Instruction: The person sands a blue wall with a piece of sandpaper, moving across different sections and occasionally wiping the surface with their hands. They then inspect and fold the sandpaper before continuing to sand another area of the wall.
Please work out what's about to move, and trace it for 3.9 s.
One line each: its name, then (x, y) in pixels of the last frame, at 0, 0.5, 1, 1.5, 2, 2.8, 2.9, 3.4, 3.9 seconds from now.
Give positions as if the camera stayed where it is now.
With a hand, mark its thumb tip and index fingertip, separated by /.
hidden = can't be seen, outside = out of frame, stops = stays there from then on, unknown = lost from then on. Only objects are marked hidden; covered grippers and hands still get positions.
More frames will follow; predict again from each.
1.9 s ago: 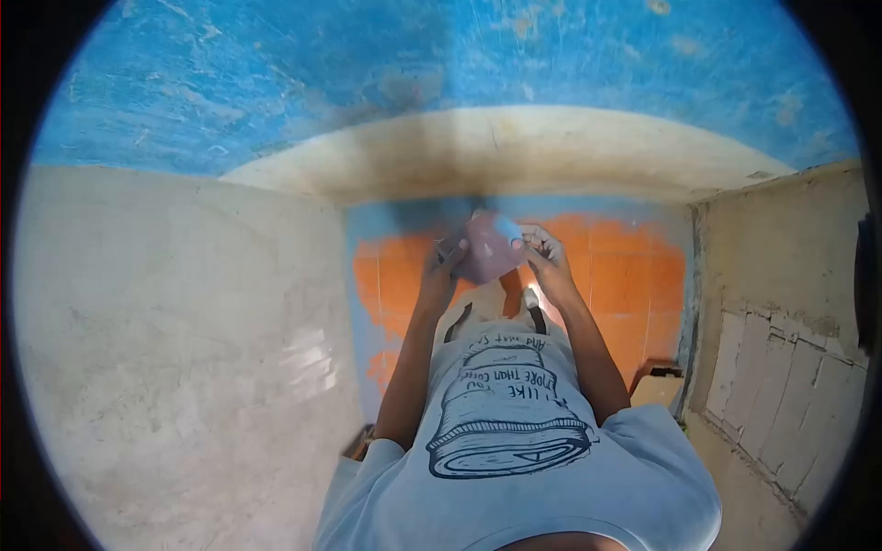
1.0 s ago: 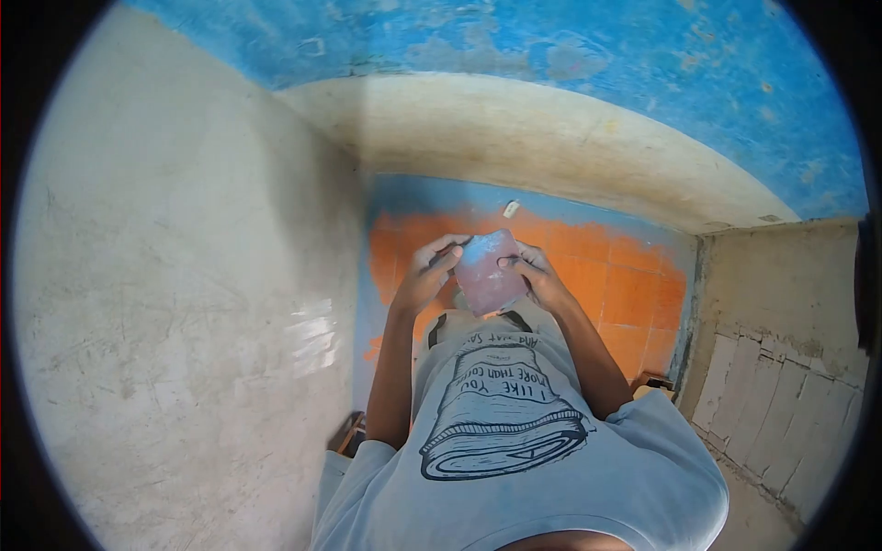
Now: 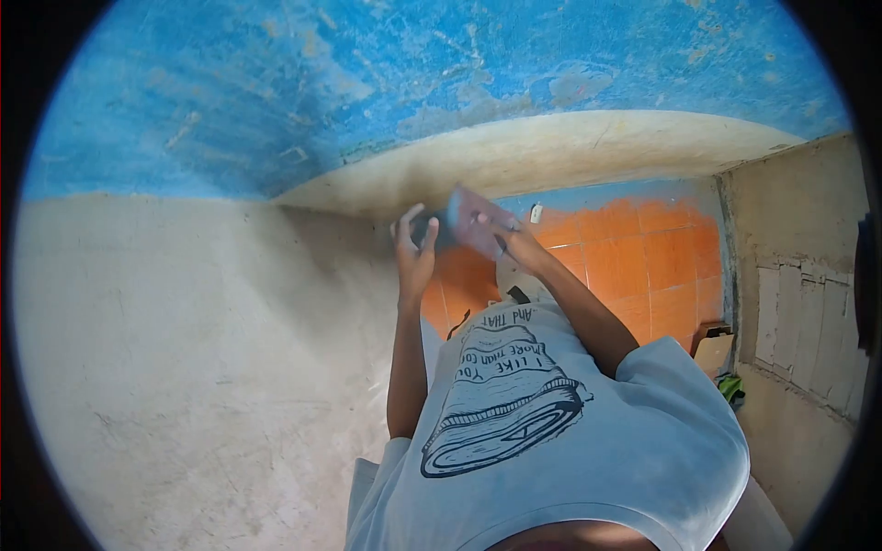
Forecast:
folded reddish sandpaper: (477, 222) (503, 94) (546, 74) (630, 66) (652, 55) (617, 50) (624, 56) (614, 48) (581, 52)
left hand: (431, 221)/(418, 212) (401, 93)/(340, 99) (407, 98)/(344, 105) (408, 98)/(345, 105) (413, 106)/(349, 109) (410, 113)/(350, 110) (410, 114)/(350, 111) unknown
right hand: (488, 210)/(479, 208) (481, 92)/(524, 78) (508, 77)/(550, 62) (609, 50)/(635, 59) (626, 34)/(658, 47) (584, 45)/(623, 43) (583, 42)/(622, 46) (580, 36)/(624, 45) (541, 48)/(584, 43)

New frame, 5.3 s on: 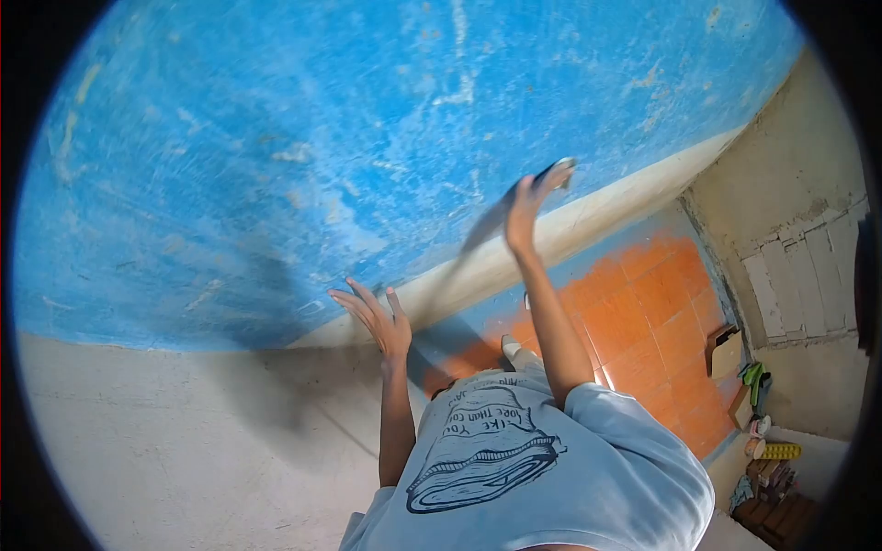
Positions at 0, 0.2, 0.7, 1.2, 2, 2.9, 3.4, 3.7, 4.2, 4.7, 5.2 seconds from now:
folded reddish sandpaper: (558, 176) (441, 242) (390, 257) (348, 277) (449, 198) (597, 158) (629, 148) (565, 168) (591, 153) (667, 133) (688, 116)
left hand: (388, 288)/(345, 278) (364, 299)/(321, 290) (328, 310)/(291, 300) (329, 324)/(279, 314) (324, 320)/(278, 309) (402, 287)/(351, 276) (422, 269)/(372, 259) (471, 247)/(422, 233) (489, 232)/(443, 216) (487, 239)/(447, 217) (506, 222)/(459, 203)
right hand: (526, 174)/(566, 167) (421, 262)/(450, 219) (369, 271)/(401, 225) (335, 293)/(355, 244) (408, 205)/(463, 179) (572, 148)/(601, 143) (606, 146)/(629, 140) (550, 192)/(573, 156) (585, 165)/(600, 139) (657, 133)/(668, 126) (665, 104)/(671, 97)

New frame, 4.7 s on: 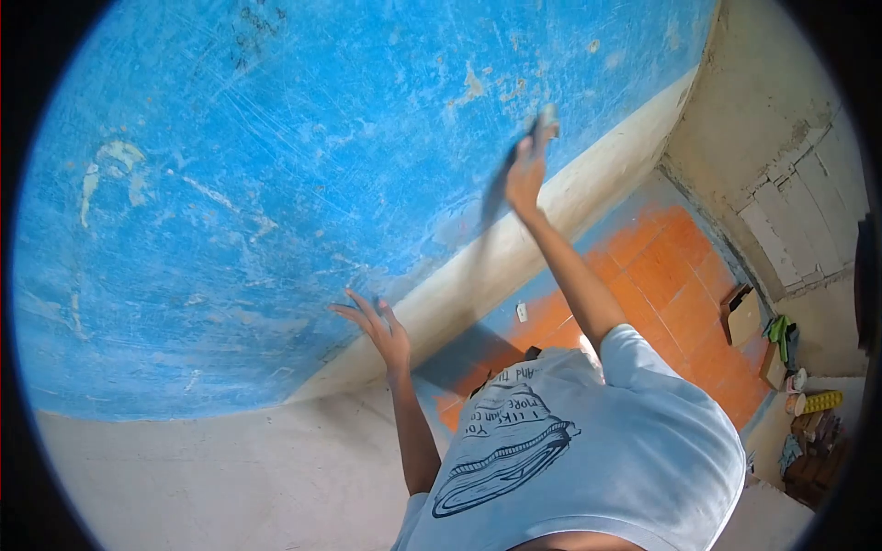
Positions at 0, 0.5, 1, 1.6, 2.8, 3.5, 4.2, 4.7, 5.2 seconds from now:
folded reddish sandpaper: (543, 128) (564, 97) (535, 97) (354, 249) (296, 250) (271, 295) (249, 337) (254, 331) (280, 277)
left hand: (382, 299)/(344, 290) (383, 285)/(339, 280) (360, 303)/(317, 306) (314, 336)/(275, 337) (277, 373)/(244, 371) (282, 385)/(247, 380) stops
right hand: (522, 137)/(549, 117) (522, 99)/(542, 82) (508, 105)/(537, 87) (354, 264)/(377, 206) (268, 270)/(293, 223) (272, 315)/(258, 284) (261, 358)/(236, 335) (266, 346)/(242, 322) (250, 303)/(259, 262)

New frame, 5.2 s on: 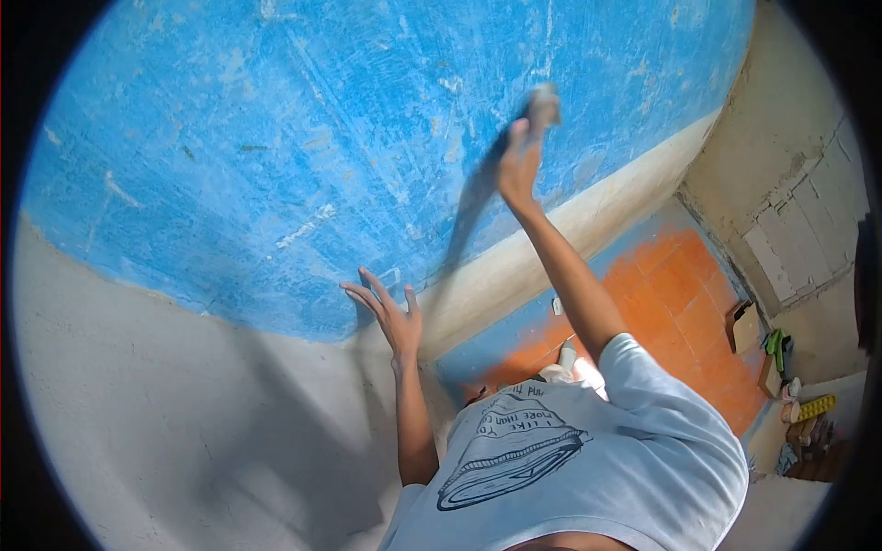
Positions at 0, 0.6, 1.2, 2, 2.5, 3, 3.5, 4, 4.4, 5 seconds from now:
folded reddish sandpaper: (543, 110) (409, 192) (543, 120) (551, 122) (442, 175) (472, 141) (547, 126) (455, 179) (487, 153) (571, 152)
left hand: (411, 283)/(359, 270) (407, 279)/(361, 266) (411, 275)/(360, 268) (418, 275)/(364, 270) (422, 269)/(367, 266) (420, 273)/(365, 269) (424, 274)/(366, 271) (425, 272)/(368, 267) (422, 279)/(372, 267) (427, 275)/(379, 268)
right hand: (478, 131)/(507, 98) (412, 228)/(395, 191) (513, 134)/(550, 109) (518, 122)/(551, 106) (451, 200)/(433, 165) (454, 173)/(470, 126) (485, 144)/(511, 116) (445, 206)/(462, 157) (469, 191)/(480, 156) (535, 159)/(555, 141)

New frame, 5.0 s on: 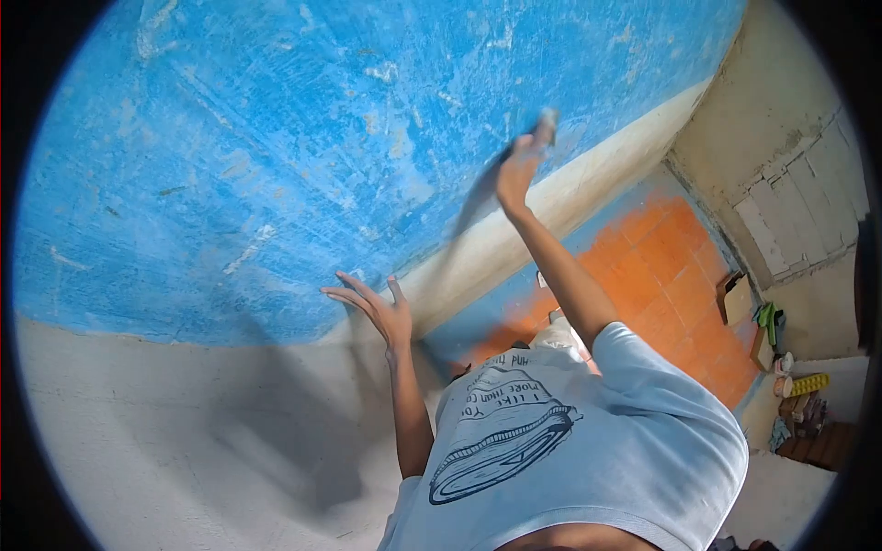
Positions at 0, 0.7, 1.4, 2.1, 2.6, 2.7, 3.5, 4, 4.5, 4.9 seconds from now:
folded reddish sandpaper: (543, 131) (503, 160) (596, 210) (604, 266) (620, 295) (617, 294) (521, 149) (461, 163) (367, 255) (434, 216)
right hand: (500, 142)/(526, 119) (511, 175)/(516, 140) (610, 196)/(596, 202) (610, 250)/(598, 242) (623, 283)/(615, 261) (619, 280)/(610, 255) (653, 126)/(640, 111) (632, 116)/(627, 94) (584, 118)/(596, 102) (554, 128)/(574, 112)

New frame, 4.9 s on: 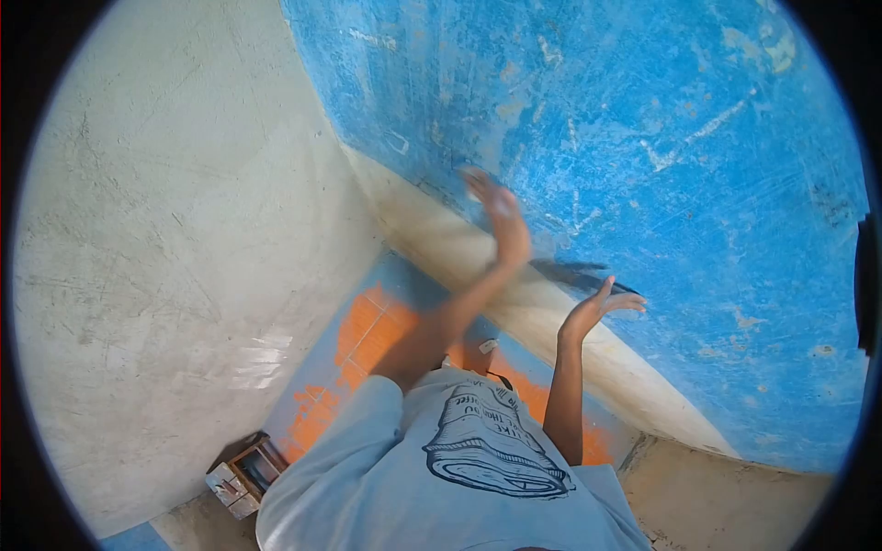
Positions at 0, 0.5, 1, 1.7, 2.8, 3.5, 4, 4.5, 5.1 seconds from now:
folded reddish sandpaper: (477, 186) (456, 174) (454, 170) (425, 134) (528, 192) (517, 213) (455, 168) (442, 156) (469, 179)
left hand: (508, 190)/(475, 170) (480, 171)/(449, 156) (476, 172)/(450, 156) (453, 132)/(418, 121) (554, 198)/(514, 173) (542, 217)/(508, 195) (488, 171)/(448, 152) (472, 162)/(443, 142) (499, 191)/(470, 164)
right hand: (616, 278)/(644, 299) (611, 282)/(644, 299) (614, 299)/(645, 308) (656, 314)/(672, 328) (668, 357)/(697, 357) (629, 326)/(661, 328) (605, 268)/(643, 286) (601, 247)/(637, 275) (588, 250)/(631, 269)

